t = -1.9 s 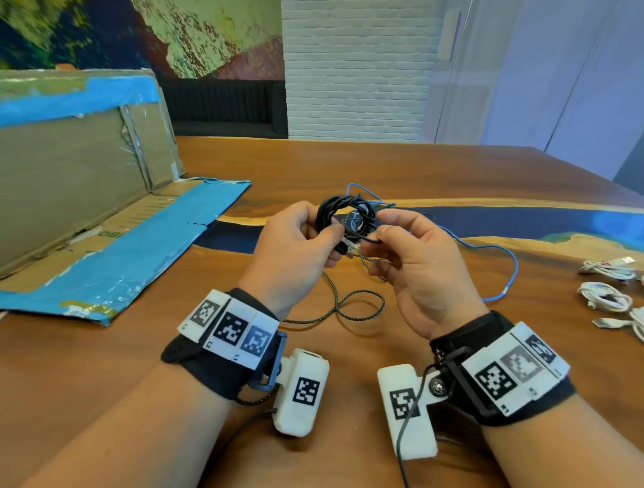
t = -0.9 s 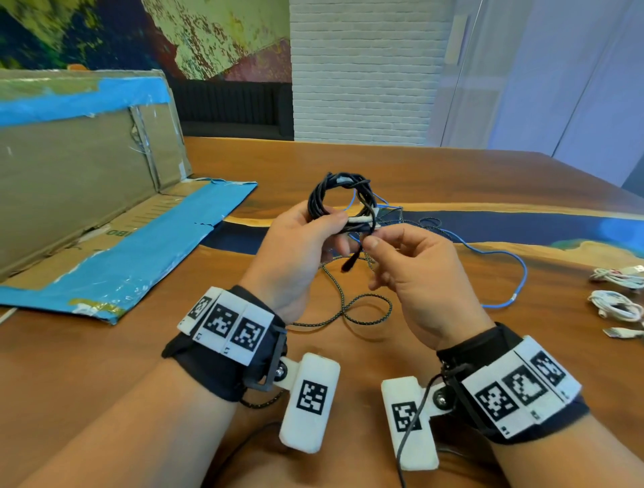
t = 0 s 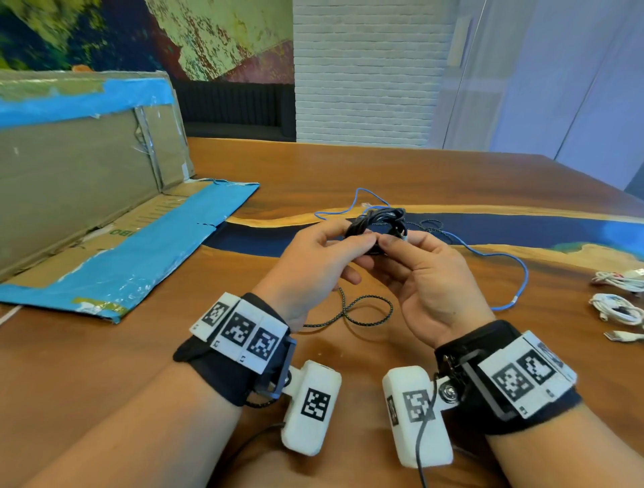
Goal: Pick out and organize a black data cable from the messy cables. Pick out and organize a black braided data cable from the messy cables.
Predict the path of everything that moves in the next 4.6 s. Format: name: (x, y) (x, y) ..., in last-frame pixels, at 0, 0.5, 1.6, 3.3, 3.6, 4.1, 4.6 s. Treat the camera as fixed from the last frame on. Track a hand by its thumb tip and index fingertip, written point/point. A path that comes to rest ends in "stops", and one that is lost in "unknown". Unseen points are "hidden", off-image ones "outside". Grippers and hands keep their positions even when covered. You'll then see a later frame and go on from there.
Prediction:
black data cable: (377, 226) (367, 232) (366, 243) hidden outside hidden hidden
black braided data cable: (352, 306) (352, 306) (352, 306) (352, 306) (352, 306) (360, 255) (364, 247)
left hand: (370, 234)/(378, 238) (348, 224)/(351, 223) (351, 229)/(353, 224) unknown
right hand: (382, 240)/(386, 233) (372, 250)/(386, 221) (381, 243)/(382, 228) unknown

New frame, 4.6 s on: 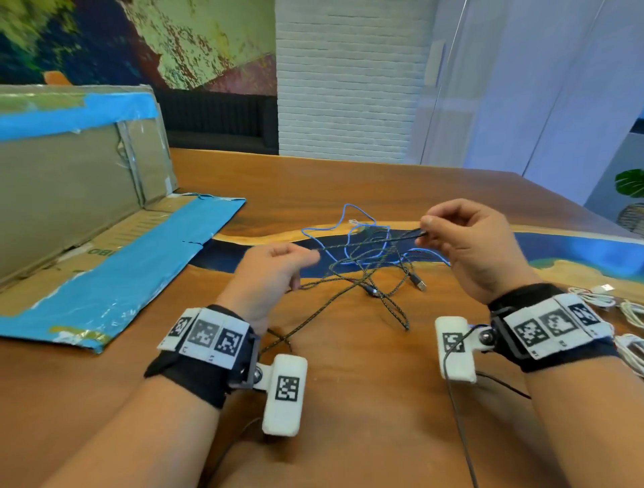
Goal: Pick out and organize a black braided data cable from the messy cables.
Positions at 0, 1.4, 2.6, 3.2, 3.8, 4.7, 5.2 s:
black braided data cable: (362, 274) (390, 313) (376, 344) (382, 350) (384, 340) (383, 338) (357, 348)
left hand: (320, 253)/(317, 267) (342, 317)/(367, 295) (332, 251)/(342, 257) (347, 296)/(357, 286) (315, 249)/(313, 248) (353, 300)/(361, 248) (338, 258)/(353, 264)
right hand: (420, 224)/(425, 221) (396, 271)/(385, 273) (375, 278)/(366, 264) (381, 281)/(366, 259) (406, 271)/(402, 234) (426, 246)/(427, 240) (413, 263)/(397, 254)

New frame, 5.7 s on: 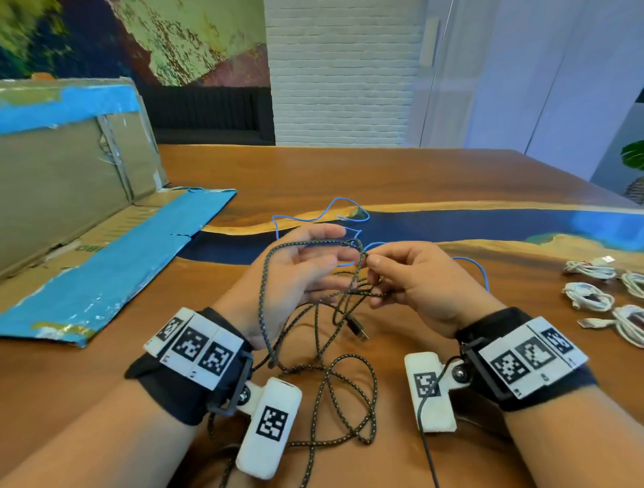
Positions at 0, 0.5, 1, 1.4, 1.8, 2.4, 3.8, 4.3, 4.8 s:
black braided data cable: (332, 312) (331, 285) (329, 269) (336, 279) (338, 285) (333, 285) (318, 292) (317, 292) (316, 259)
left hand: (333, 254)/(342, 233) (274, 224)/(288, 206) (248, 227)/(247, 191) (319, 254)/(320, 229) (344, 320)/(347, 264) (328, 260)/(327, 263) (302, 233)/(301, 242) (287, 217)/(299, 222) (235, 212)/(247, 214)
right hand: (369, 260)/(359, 269) (427, 228)/(420, 233) (445, 226)/(436, 229) (426, 223)/(417, 229) (426, 222)/(421, 227) (413, 227)/(403, 233) (401, 229)/(406, 219) (368, 258)/(375, 258) (468, 230)/(469, 206)

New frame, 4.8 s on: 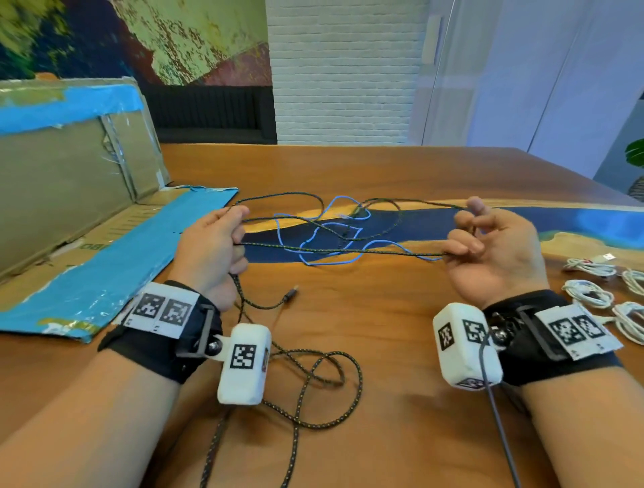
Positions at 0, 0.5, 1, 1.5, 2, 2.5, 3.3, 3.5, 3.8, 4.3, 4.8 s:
black braided data cable: (317, 257) (320, 304) (320, 328) (312, 267) (331, 126) (323, 233) (384, 230) (387, 276) (350, 247) (326, 265) (335, 274)
left hand: (236, 210)/(249, 212) (277, 213)/(301, 213) (310, 224)/(343, 224) (244, 218)/(258, 214) outside/(289, 2) (242, 157)/(258, 168) (340, 248)/(331, 207) (384, 243)/(396, 198) (344, 206)/(349, 219) (367, 279)/(380, 256) (329, 249)/(339, 216)
right hand: (467, 227)/(469, 203) (412, 225)/(389, 218) (339, 311)/(343, 283) (488, 228)/(479, 203) (429, 226)/(418, 212) (468, 221)/(463, 205) (445, 223)/(440, 211) (408, 247)/(410, 235) (435, 231)/(435, 225) (372, 257)/(355, 258) (394, 227)/(375, 223)

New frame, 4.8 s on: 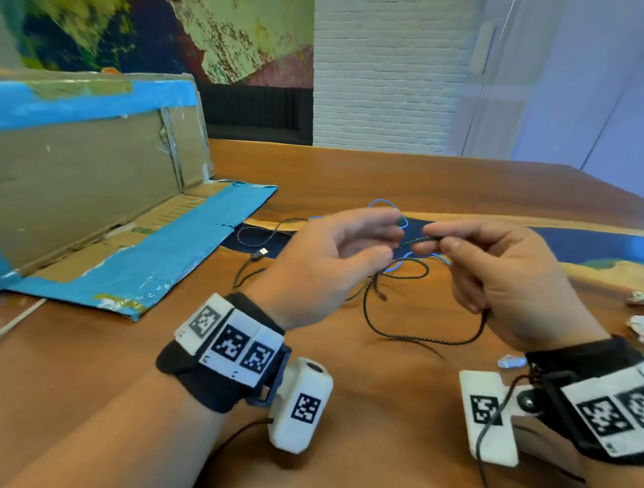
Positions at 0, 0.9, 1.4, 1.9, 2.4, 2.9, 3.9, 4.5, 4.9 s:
black braided data cable: (382, 282) (362, 281) (380, 268) (357, 270) (376, 243) (343, 263) (352, 287) (327, 286) (372, 305)
left hand: (381, 255)/(393, 222) (339, 222)/(361, 210) (384, 268)/(406, 295) (332, 206)/(357, 193) (345, 230)/(349, 238) (262, 179)/(283, 160) (298, 201)/(322, 188) (278, 220)/(295, 213) (363, 260)/(389, 285)
right hand: (451, 239)/(433, 232) (377, 323)/(363, 336) (412, 264)/(416, 275) (394, 271)/(380, 271) (548, 201)/(549, 215) (421, 260)/(402, 284) (402, 272)/(392, 278) (383, 316)/(360, 332) (437, 232)/(429, 252)

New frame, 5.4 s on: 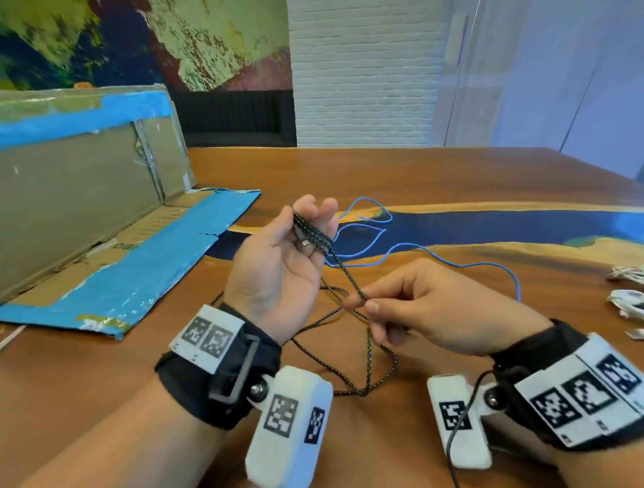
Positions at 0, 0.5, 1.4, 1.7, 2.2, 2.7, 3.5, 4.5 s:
black braided data cable: (337, 287) (361, 321) (356, 313) (365, 332) (377, 311) (360, 347) (386, 280) (321, 227)
left hand: (290, 208)/(317, 198) (358, 257)/(371, 297) (294, 205)/(324, 190) (349, 245)/(367, 227) (331, 214)/(347, 248) (321, 217)/(347, 218) (296, 188)/(304, 219) (186, 185)/(206, 200)
right hand: (365, 301)/(343, 308) (386, 267)/(382, 273) (369, 286)/(347, 296) (356, 287)/(354, 308) (429, 228)/(414, 214) (346, 312)/(324, 317) (392, 279)/(382, 269) (493, 228)/(480, 233)

